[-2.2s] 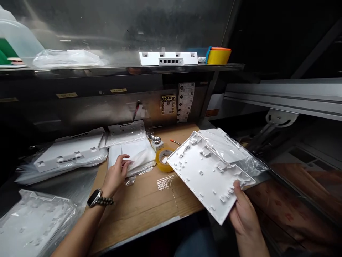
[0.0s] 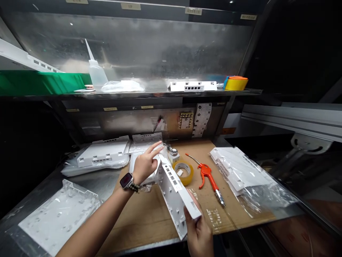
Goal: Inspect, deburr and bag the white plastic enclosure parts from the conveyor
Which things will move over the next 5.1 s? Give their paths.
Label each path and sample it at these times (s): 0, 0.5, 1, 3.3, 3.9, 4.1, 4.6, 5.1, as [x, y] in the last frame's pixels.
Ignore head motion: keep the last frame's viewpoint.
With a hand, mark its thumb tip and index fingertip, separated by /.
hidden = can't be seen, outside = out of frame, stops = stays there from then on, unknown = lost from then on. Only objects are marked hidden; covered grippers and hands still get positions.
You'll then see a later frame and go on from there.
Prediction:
white plastic enclosure cover: [176, 193] [180, 196] [132, 222] hidden [64, 208] stops
white plastic enclosure cover: hidden hidden hidden outside [147, 203] [143, 206] [157, 208] [164, 212]
clear plastic bag: [155, 168] [176, 194] [138, 227] hidden [66, 215] stops
left hand: [154, 160]/[165, 148] [184, 220]/[193, 182] [129, 223]/[135, 202] unknown
right hand: [187, 210]/[185, 194] [204, 203]/[204, 191] [152, 253]/[137, 243] outside [194, 196]/[187, 185] [187, 199]/[183, 186] [191, 205]/[190, 191] [204, 208]/[196, 197]

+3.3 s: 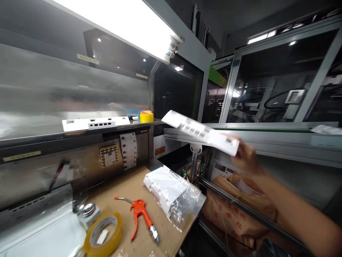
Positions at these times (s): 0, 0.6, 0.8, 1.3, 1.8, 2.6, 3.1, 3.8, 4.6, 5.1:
white plastic enclosure cover: [200, 131] outside outside outside outside outside outside outside outside outside
right hand: [224, 143]/[223, 138] outside outside outside outside outside outside outside outside outside

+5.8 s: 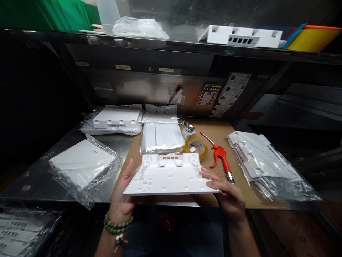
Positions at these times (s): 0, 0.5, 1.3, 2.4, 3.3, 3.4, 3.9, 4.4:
white plastic enclosure cover: [171, 176] [139, 161] [145, 153] [152, 156] [151, 153] [145, 154] [144, 161] [148, 171]
small white wiping pad: [193, 149] [193, 147] [190, 129] [138, 191] [183, 164] [199, 159] [189, 166] [205, 144]
left hand: [137, 161]/[151, 157] [101, 159]/[118, 147] [116, 150]/[133, 142] [131, 148]/[139, 137] [116, 153]/[133, 144] [110, 156]/[127, 145] [109, 161]/[124, 148] [112, 166]/[126, 152]
right hand: [215, 191]/[207, 187] [195, 150]/[191, 150] [193, 126]/[191, 128] [147, 193]/[139, 191] [186, 168]/[184, 164] [200, 164]/[200, 157] [195, 168]/[192, 164] [210, 148]/[208, 144]

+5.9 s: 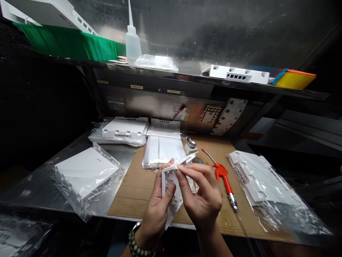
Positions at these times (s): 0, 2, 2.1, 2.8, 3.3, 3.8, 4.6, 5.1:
white plastic enclosure cover: [174, 189] outside outside outside [105, 254] [157, 218] [232, 191] [193, 176]
orange air blow gun: [222, 173] hidden outside outside [230, 185] [224, 174] stops
left hand: [173, 181]/[169, 164] outside outside outside unknown

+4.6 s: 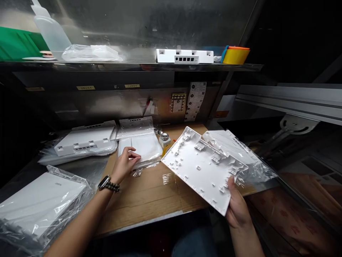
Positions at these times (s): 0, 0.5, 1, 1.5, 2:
white plastic enclosure cover: [204, 169] [163, 168] [175, 164] [162, 164] [167, 163]
clear plastic bag: [140, 150] [131, 149] [136, 152] [136, 151] [138, 150]
left hand: [142, 157]/[137, 151] [142, 157]/[137, 152] [141, 151]/[139, 149] [137, 146]/[136, 145] [141, 147]/[150, 136]
right hand: [230, 175]/[217, 169] [173, 183]/[168, 177] [187, 177]/[183, 173] [166, 178]/[164, 175] [171, 188]/[168, 180]

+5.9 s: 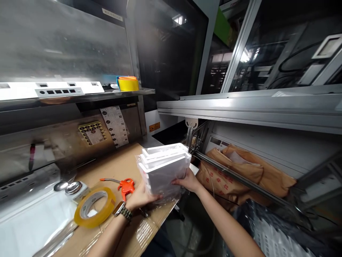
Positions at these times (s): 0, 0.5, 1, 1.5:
stack of bagged white enclosure parts: [165, 171] [169, 173] [165, 177] [158, 178]
left hand: [162, 196]/[160, 182] [158, 182]/[164, 160] [162, 184]/[166, 160] outside/[113, 252]
right hand: [171, 183]/[174, 164] [167, 199]/[161, 201] [172, 183]/[159, 152] [171, 182]/[155, 155]

